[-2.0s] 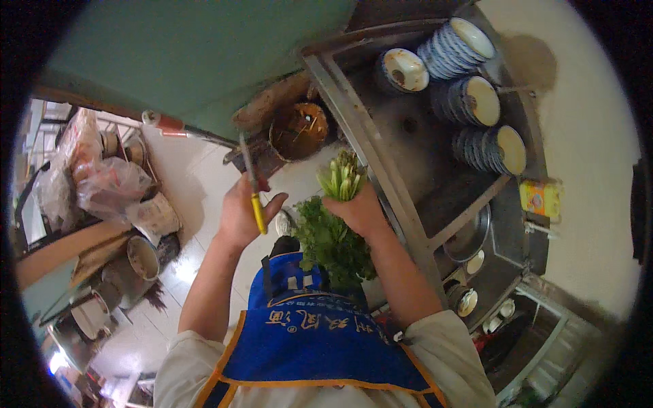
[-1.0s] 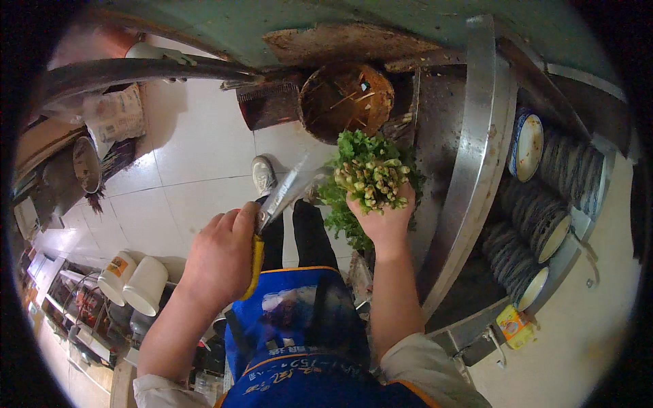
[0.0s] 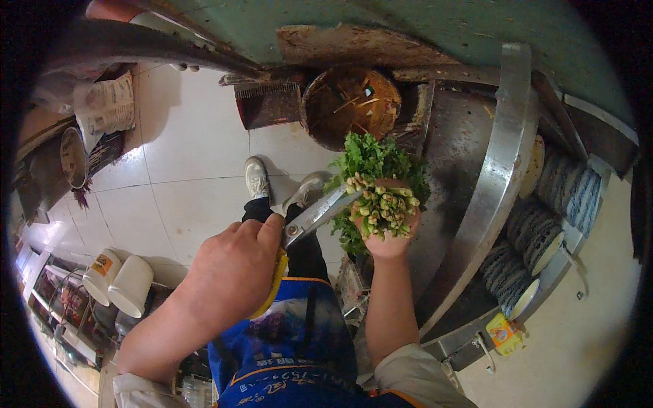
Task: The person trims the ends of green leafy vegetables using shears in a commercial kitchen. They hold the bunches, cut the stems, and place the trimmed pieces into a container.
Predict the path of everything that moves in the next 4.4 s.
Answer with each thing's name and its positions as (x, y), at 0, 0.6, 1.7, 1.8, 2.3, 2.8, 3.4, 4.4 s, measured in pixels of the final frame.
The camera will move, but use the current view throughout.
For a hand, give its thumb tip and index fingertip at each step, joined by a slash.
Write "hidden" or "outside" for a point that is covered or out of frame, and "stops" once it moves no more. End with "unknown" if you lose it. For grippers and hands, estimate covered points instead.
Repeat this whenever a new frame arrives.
shears with red and yellow handles: (292, 231) (303, 205) (330, 176) (332, 175) (336, 176) (311, 197) (309, 200) (320, 202)
bunch of leafy greens: (380, 196) (380, 189) (384, 179) (383, 178) (385, 183) (389, 184) (390, 189) (385, 193)
left hand: (262, 254)/(271, 218) (273, 225)/(277, 203) (309, 190)/(307, 179) (311, 191)/(309, 179) (313, 191)/(313, 178) (281, 211)/(294, 181) (276, 216)/(292, 181) (295, 214)/(296, 195)
right hand: (410, 194)/(381, 186) (369, 196)/(375, 176) (366, 182)/(379, 164) (363, 181)/(379, 164) (365, 183)/(380, 169) (370, 190)/(385, 170) (394, 191)/(389, 179) (361, 201)/(377, 180)

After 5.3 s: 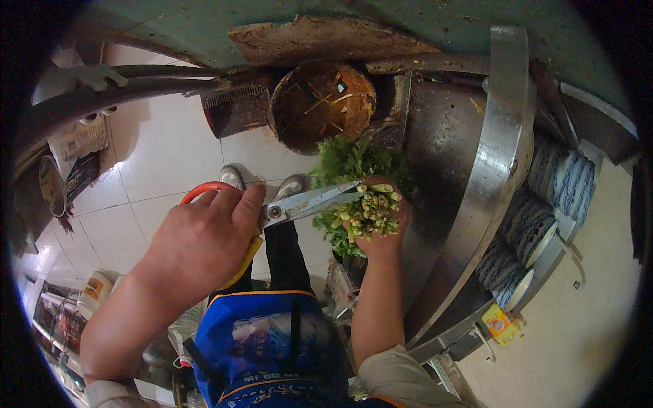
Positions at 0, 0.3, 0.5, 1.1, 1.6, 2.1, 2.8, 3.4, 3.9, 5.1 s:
shears with red and yellow handles: (274, 212) (275, 214) (273, 211) (267, 204) (256, 219) (252, 217) (238, 194) (231, 211) (238, 211) (238, 200)
bunch of leafy greens: (363, 199) (364, 199) (361, 201) (362, 197) (360, 195) (358, 196) (342, 208) (340, 214) (336, 218) (343, 214)
left hand: (243, 227)/(255, 184) (249, 224)/(254, 184) (243, 227)/(251, 181) (242, 231)/(247, 204) (222, 236)/(232, 212) (222, 232)/(234, 208) (215, 210)/(229, 175) (204, 217)/(219, 176) (210, 223)/(223, 183) (211, 204)/(227, 168)
right hand: (339, 210)/(358, 183) (343, 210)/(359, 183) (338, 213)/(354, 185) (341, 209)/(353, 188) (333, 214)/(342, 193) (330, 218)/(340, 196) (318, 222)/(327, 192) (310, 233)/(320, 196) (305, 236)/(314, 198) (311, 232)/(317, 191)

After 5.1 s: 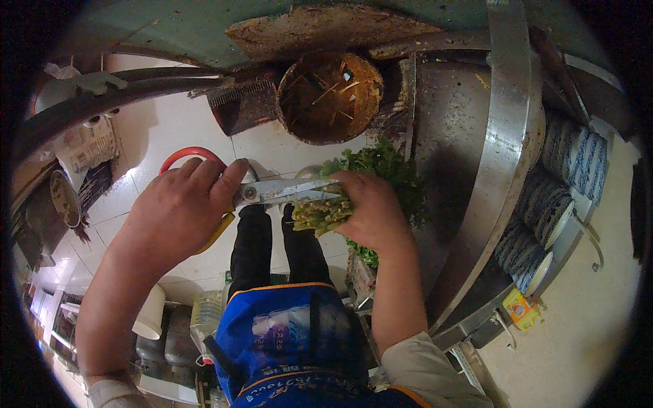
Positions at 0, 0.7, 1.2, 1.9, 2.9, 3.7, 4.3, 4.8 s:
shears with red and yellow handles: (249, 193) (259, 193) (254, 182) (270, 234) (282, 220) (284, 204) (287, 195) (284, 212)
bunch of leafy greens: (357, 201) (358, 196) (357, 192) (361, 183) (356, 182) (363, 180) (364, 169) (371, 165)
left hand: (222, 199)/(235, 162) (230, 203)/(238, 174) (227, 207)/(243, 165) (248, 257)/(255, 219) (264, 242)/(260, 208) (264, 228)/(266, 200) (270, 219)/(271, 196) (265, 232)/(269, 199)
right hand: (325, 221)/(329, 179) (330, 211)/(336, 174) (331, 198)/(345, 168) (338, 170)/(365, 149) (334, 175)/(363, 153) (352, 167)/(373, 149) (363, 156)/(373, 140) (358, 166)/(377, 145)

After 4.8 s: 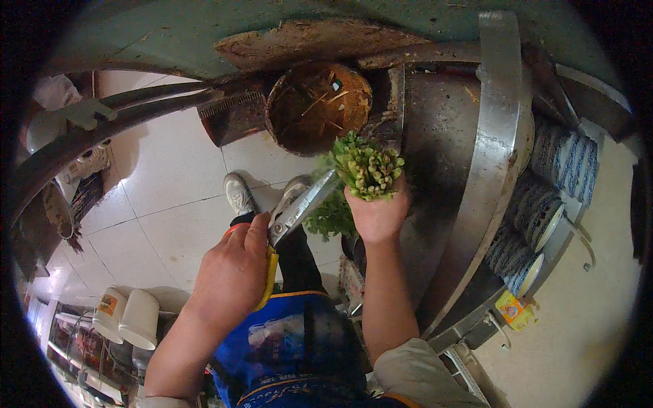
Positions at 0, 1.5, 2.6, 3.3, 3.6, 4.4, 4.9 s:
shears with red and yellow handles: (276, 228) (299, 237) (305, 243) (304, 243) (292, 229) (291, 242) (292, 237)
bunch of leafy greens: (360, 178) (360, 191) stops
left hand: (258, 249)/(261, 216) (273, 262)/(278, 228) (280, 267)/(282, 235) (281, 268)/(284, 238) (276, 259)/(277, 226) stops
right hand: (347, 180)/(366, 159) (348, 190)/(363, 169) (350, 204)/(359, 179) (351, 200)/(361, 177) (351, 197)/(367, 173) (348, 194)/(373, 170) (341, 193)/(371, 168)

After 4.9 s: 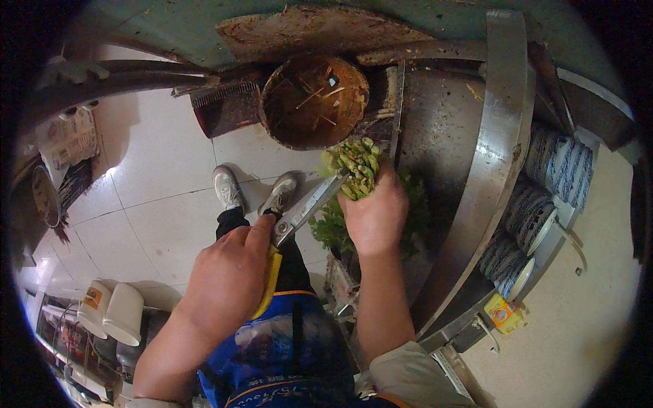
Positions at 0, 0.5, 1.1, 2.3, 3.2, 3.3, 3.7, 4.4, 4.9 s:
shears with red and yellow handles: (283, 228) (275, 222) (287, 233) (278, 212) (300, 193) (304, 193) (308, 187) (302, 178) (275, 184)
bunch of leafy greens: (359, 186) (355, 185) (358, 180) (343, 186) (348, 179) (350, 179) (352, 175) stops
left hand: (260, 254)/(265, 220) (257, 251)/(261, 218) (265, 257)/(269, 219) (256, 224)/(263, 195) (279, 213)/(281, 192) (284, 209)/(282, 196) (293, 204)/(288, 194) (281, 202)/(285, 186) (259, 211)/(261, 190)
right hand: (335, 186)/(367, 162) (339, 187)/(363, 168) (336, 184)/(368, 160) (321, 187)/(340, 165) (327, 190)/(346, 163) (332, 186)/(353, 159) (338, 181)/(360, 162) (337, 176)/(358, 159) (336, 175)/(356, 160)

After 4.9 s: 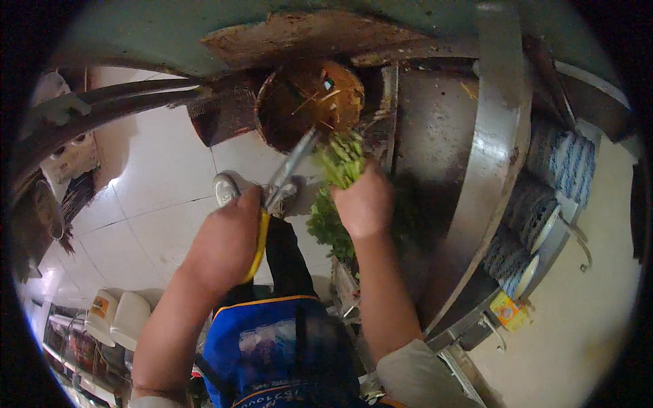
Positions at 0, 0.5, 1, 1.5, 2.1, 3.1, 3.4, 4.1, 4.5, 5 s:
shears with red and yellow handles: (269, 195) (280, 230) (284, 230) (290, 223) (289, 210) (283, 222) (282, 221) (274, 226) (279, 229) (277, 218)
left hand: (255, 222)/(257, 201) (258, 255)/(261, 229) (264, 266)/(267, 228) (269, 253)/(271, 225) (272, 241)/(271, 219) (261, 245)/(264, 219) (258, 245)/(260, 220) (255, 251)/(256, 232) (257, 258)/(260, 227) (256, 245)/(256, 222)
right hand: (332, 182)/(352, 165) (324, 184)/(351, 164) (324, 188)/(350, 166) (321, 188)/(344, 166) (325, 185)/(349, 163) (328, 186)/(349, 160) (325, 186)/(343, 159) (322, 191)/(341, 164) (325, 192)/(346, 167) (325, 196)/(346, 177)

